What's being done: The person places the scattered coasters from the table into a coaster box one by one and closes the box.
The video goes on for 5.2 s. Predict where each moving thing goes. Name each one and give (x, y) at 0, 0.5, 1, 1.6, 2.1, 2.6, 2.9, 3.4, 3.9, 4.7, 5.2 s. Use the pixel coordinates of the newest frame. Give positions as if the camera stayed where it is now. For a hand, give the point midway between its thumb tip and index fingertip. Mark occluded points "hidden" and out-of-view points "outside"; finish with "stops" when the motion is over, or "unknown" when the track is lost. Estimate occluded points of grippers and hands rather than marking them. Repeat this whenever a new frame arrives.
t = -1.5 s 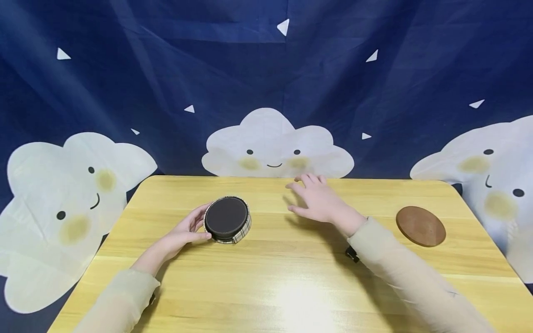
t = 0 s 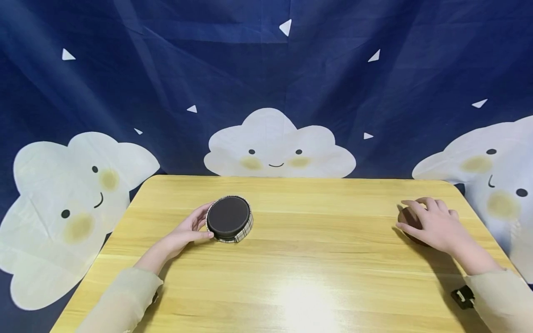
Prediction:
round brown coaster: (422, 226) (421, 223) (416, 221) (383, 211) (357, 206) (333, 202) (320, 202) (300, 202) (280, 205) (243, 212) (229, 213)
right hand: (398, 214) (404, 220) (399, 220) (366, 210) (342, 205) (318, 202) (306, 203) (284, 204) (264, 207) (228, 214) (213, 216)

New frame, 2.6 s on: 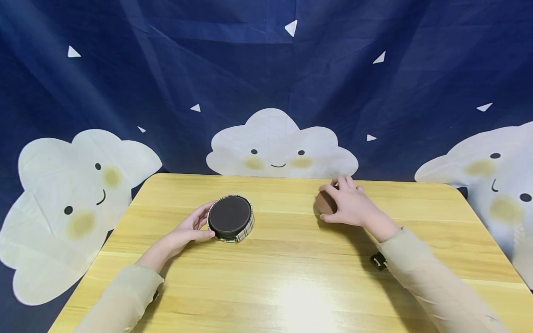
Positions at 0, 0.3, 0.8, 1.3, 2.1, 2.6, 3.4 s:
round brown coaster: (336, 203) (322, 203) (302, 203) (283, 205) (245, 211) (230, 213) (226, 215)
right hand: (320, 203) (307, 203) (286, 204) (266, 207) (229, 213) (215, 216) (209, 218)

